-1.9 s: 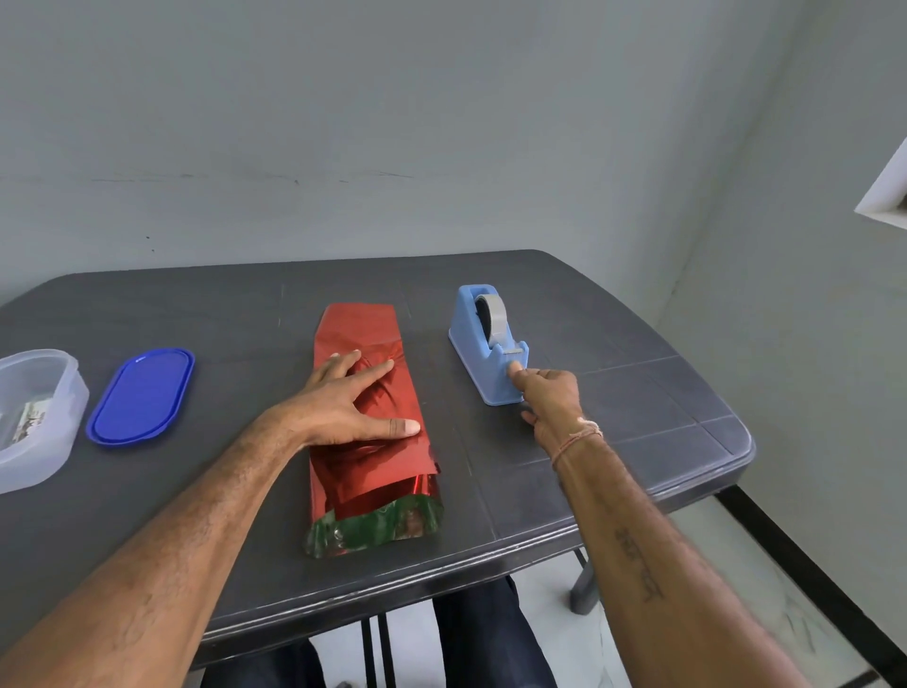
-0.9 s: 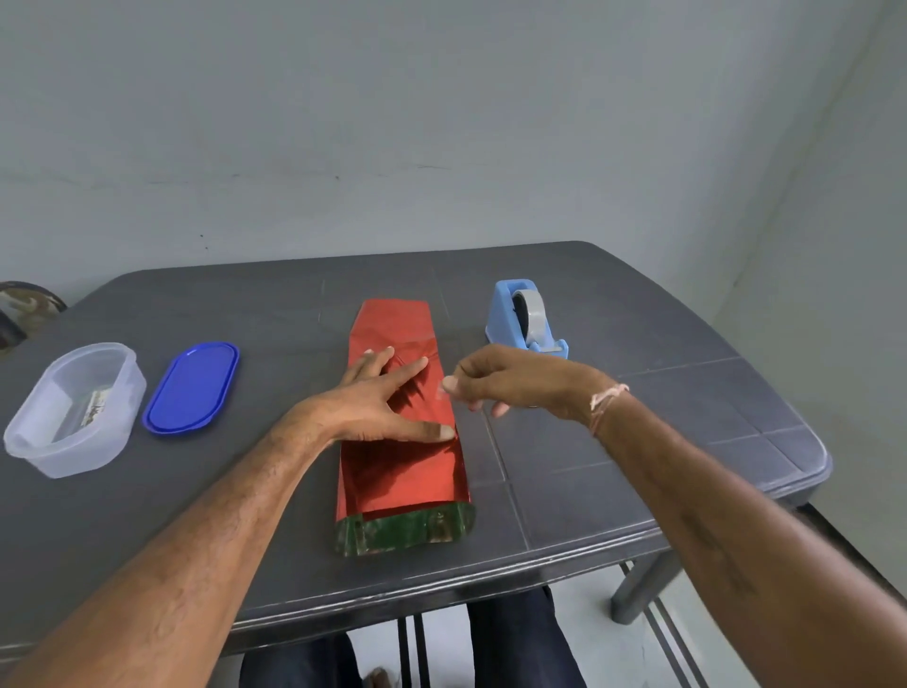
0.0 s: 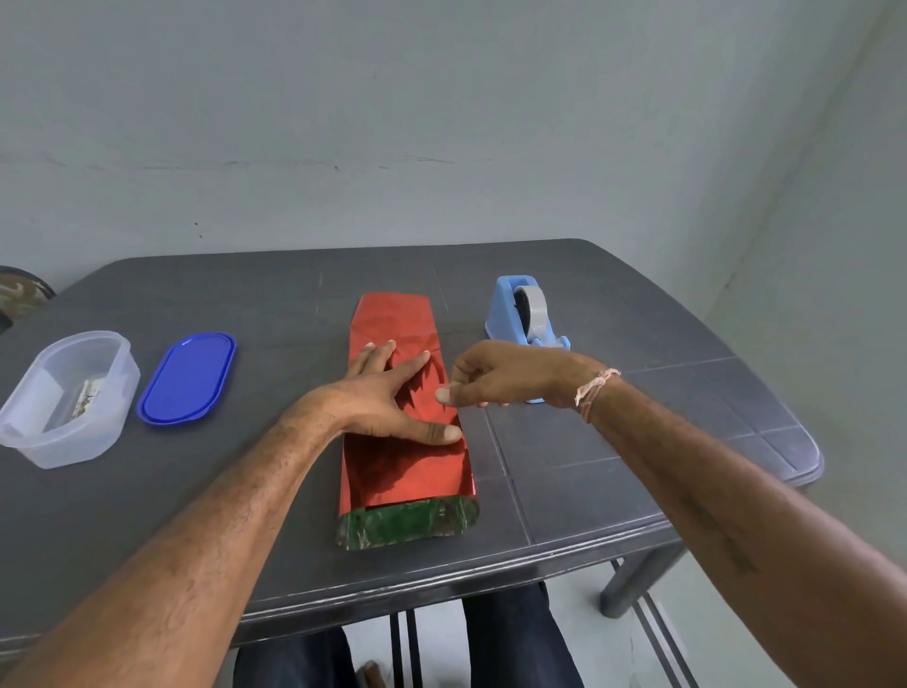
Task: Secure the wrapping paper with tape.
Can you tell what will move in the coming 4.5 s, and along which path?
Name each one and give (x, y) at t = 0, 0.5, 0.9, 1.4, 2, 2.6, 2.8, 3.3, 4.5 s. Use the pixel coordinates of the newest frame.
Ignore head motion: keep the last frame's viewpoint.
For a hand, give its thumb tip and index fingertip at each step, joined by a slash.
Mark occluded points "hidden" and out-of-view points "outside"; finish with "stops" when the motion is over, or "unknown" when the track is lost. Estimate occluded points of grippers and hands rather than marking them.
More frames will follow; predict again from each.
piece of clear tape: (441, 396) (461, 377) (461, 378) (463, 378) (467, 381) (467, 400) (458, 415) (449, 421) (454, 426)
left hand: (456, 439)/(426, 356) (460, 442)/(425, 348) (444, 445)/(434, 370) (443, 444)/(435, 360) (454, 444)/(437, 371) stops
right hand: (432, 394)/(464, 404) (440, 413)/(462, 388) (440, 413)/(462, 390) (440, 412)/(463, 391) (444, 413)/(466, 393) (469, 390)/(479, 412) (454, 410)/(469, 425) (435, 417)/(451, 420) (451, 431)/(466, 445)

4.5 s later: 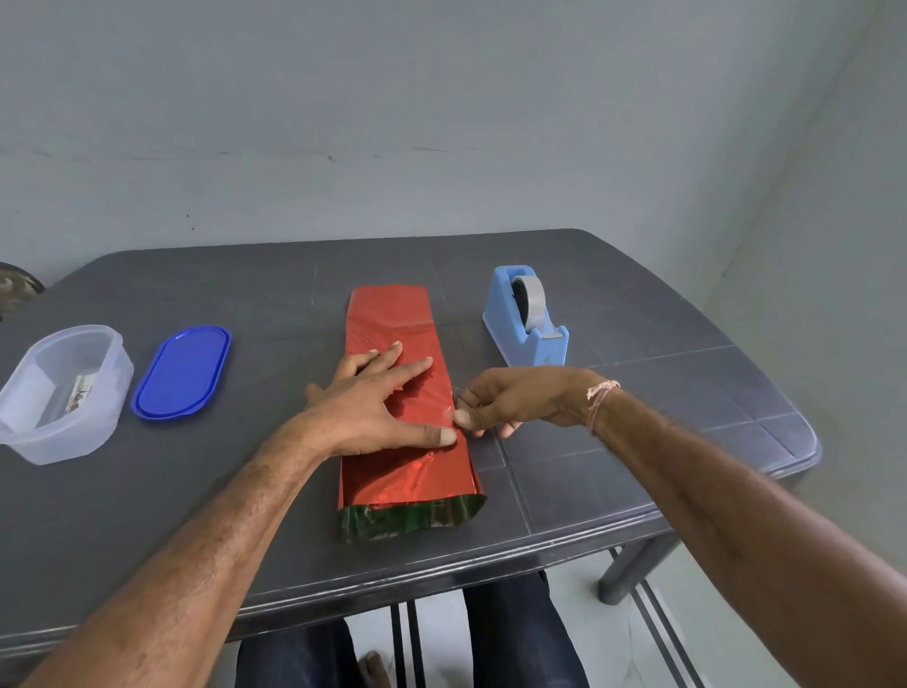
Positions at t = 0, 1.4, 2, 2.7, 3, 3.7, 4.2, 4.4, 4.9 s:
left hand: (454, 441)/(432, 359) (456, 441)/(434, 359) (454, 442)/(433, 358) (438, 379)/(427, 337) stops
right hand: (451, 422)/(466, 436) (452, 425)/(465, 416) (437, 384)/(451, 398) (447, 374)/(456, 377) (551, 307)/(562, 318) (549, 319)/(546, 324) (552, 330)/(550, 338) (550, 334)/(551, 340) (553, 347)/(555, 358)

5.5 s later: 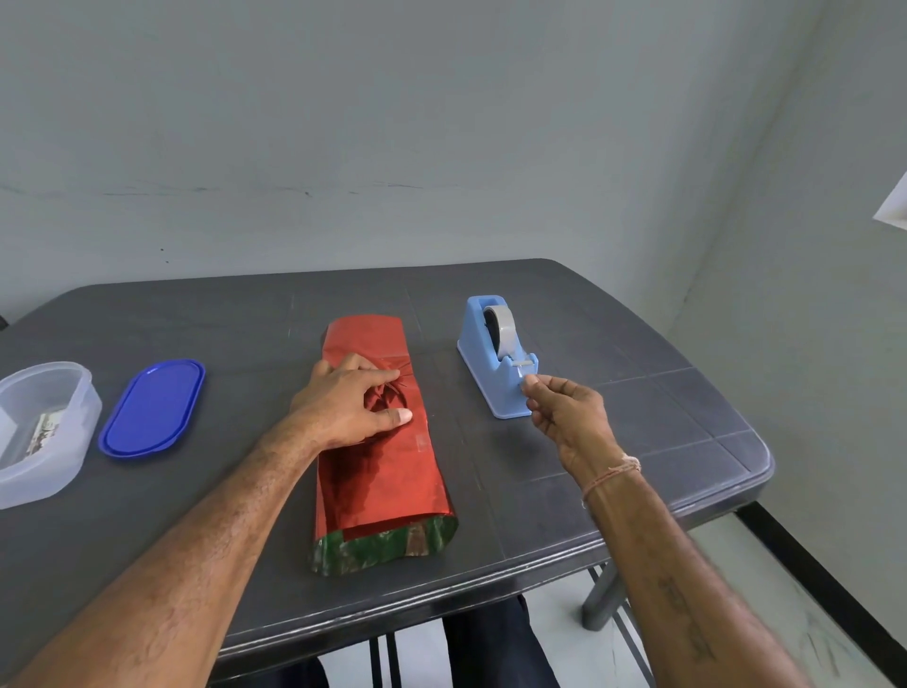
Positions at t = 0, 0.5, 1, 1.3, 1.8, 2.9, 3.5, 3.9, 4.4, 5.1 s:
piece of clear tape: (524, 369) (525, 371) (525, 373) (525, 373) (520, 382) (400, 375) (400, 384) (403, 386) (413, 384) (411, 388)
right hand: (526, 378)/(526, 384) (523, 378)/(519, 386) (522, 381)/(519, 388) (524, 381)/(521, 390) (512, 393)/(516, 404) (396, 370)/(417, 380) (391, 383)/(423, 381) (395, 383)/(429, 389) (418, 385)/(421, 394) (414, 391)/(417, 399)

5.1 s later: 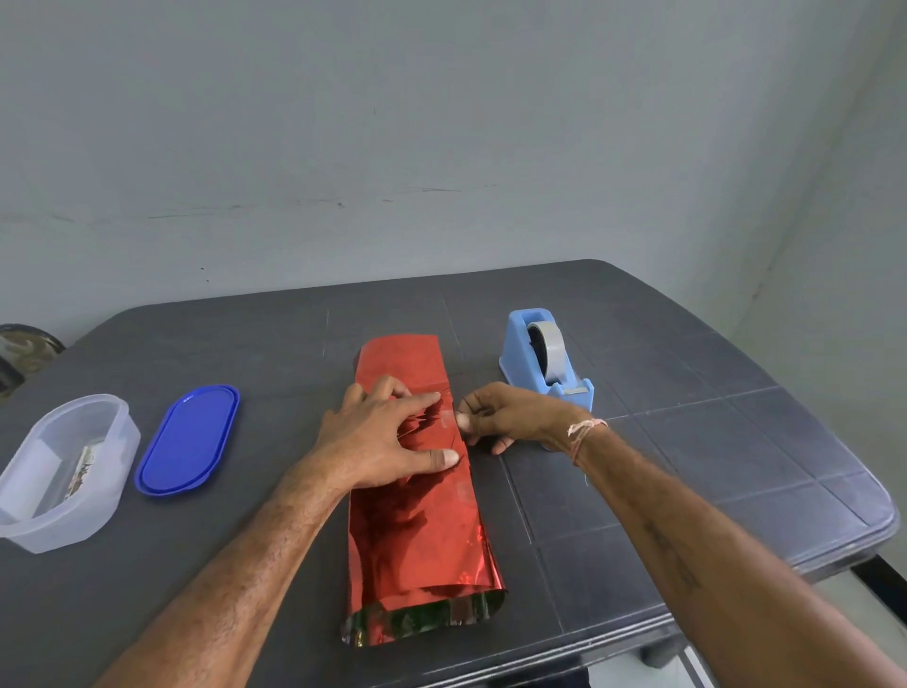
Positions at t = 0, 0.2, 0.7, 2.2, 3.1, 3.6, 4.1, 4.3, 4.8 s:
red foil-wrapped package: (414, 477) (414, 477) (413, 476) (409, 481) (414, 509) stops
piece of clear tape: (451, 417) (450, 417) (449, 418) hidden (451, 448) stops
left hand: (456, 453)/(437, 389) (457, 454)/(437, 389) (456, 454)/(436, 389) (420, 432)/(421, 375) (440, 430)/(425, 381) stops
right hand: (453, 423)/(457, 432) (454, 425)/(461, 432) (450, 428)/(470, 427) (441, 416)/(450, 424) (576, 370)/(587, 386) (569, 373)/(581, 376) (575, 376)/(575, 387) (575, 380)/(577, 388) (574, 398)/(577, 412)

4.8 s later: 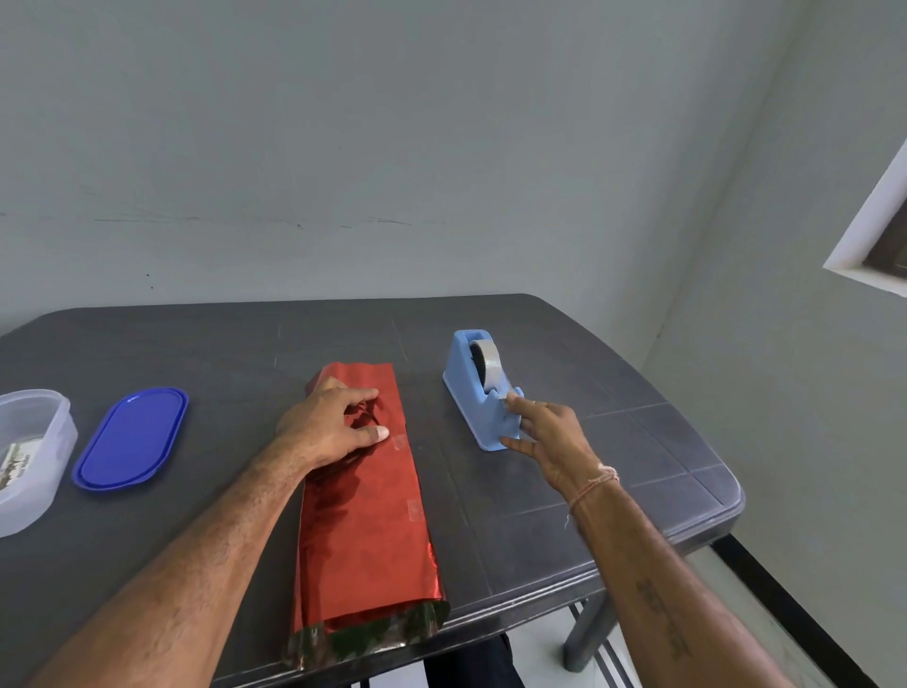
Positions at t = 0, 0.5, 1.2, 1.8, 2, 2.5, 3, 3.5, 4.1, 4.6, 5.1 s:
piece of clear tape: (505, 389) (508, 397) (511, 405) (511, 408) (511, 407) (508, 415) (410, 375) (391, 380) (384, 386) (385, 392) (390, 392)
left hand: (388, 427)/(374, 386) (387, 429)/(375, 388) (386, 428)/(374, 388) (386, 428)/(375, 388) (385, 429)/(375, 387) (384, 428)/(374, 386) (387, 423)/(381, 380) (413, 418)/(386, 385) stops
right hand: (505, 401)/(508, 413) (512, 407)/(514, 411) (507, 410)/(507, 417) (510, 411)/(508, 423) (510, 413)/(503, 426) (503, 428)/(495, 442) (414, 376)/(414, 395) (390, 378)/(397, 397) (381, 384)/(401, 400) (380, 394)/(408, 405) (387, 390)/(393, 408)

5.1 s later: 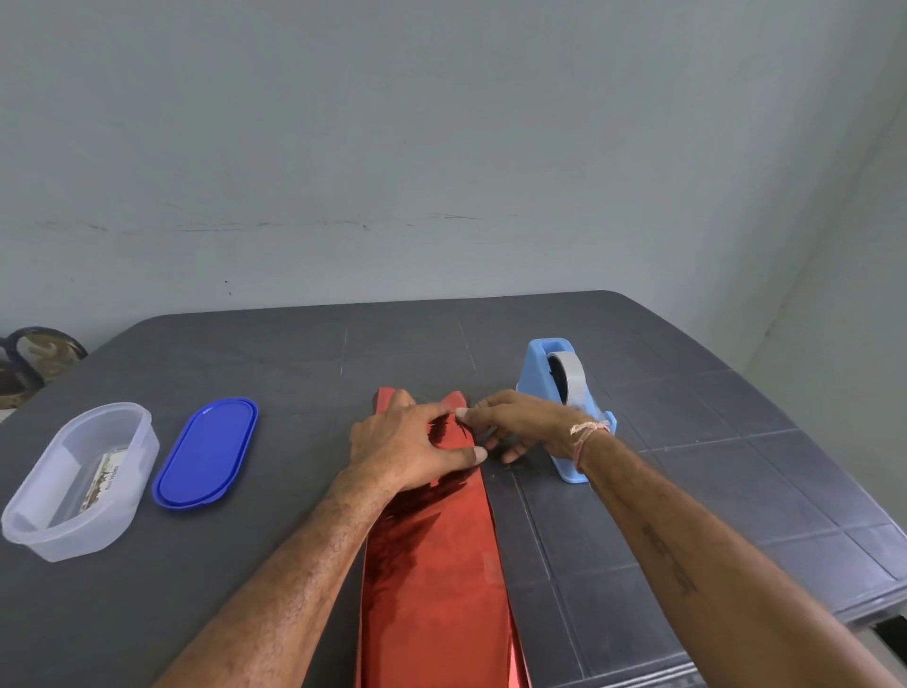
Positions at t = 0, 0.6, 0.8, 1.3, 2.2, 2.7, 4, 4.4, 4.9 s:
red foil-wrapped package: (432, 543) (430, 543) (429, 542) (430, 543) (431, 541) (431, 541) (434, 535) (432, 539) (432, 512)
left hand: (489, 450)/(452, 403) (489, 450)/(450, 405) (489, 449)/(451, 402) (489, 450)/(449, 401) (488, 450)/(448, 399) (489, 450)/(448, 398) (486, 445)/(443, 391) (419, 436)/(399, 386) (400, 416)/(396, 407)
right hand: (456, 411)/(462, 428) (468, 415)/(466, 435) (468, 417)/(467, 435) (467, 420)/(470, 438) (459, 429)/(483, 427) (469, 433)/(485, 424) (467, 414)/(470, 434) (456, 447)/(463, 453) (465, 417)/(462, 417)

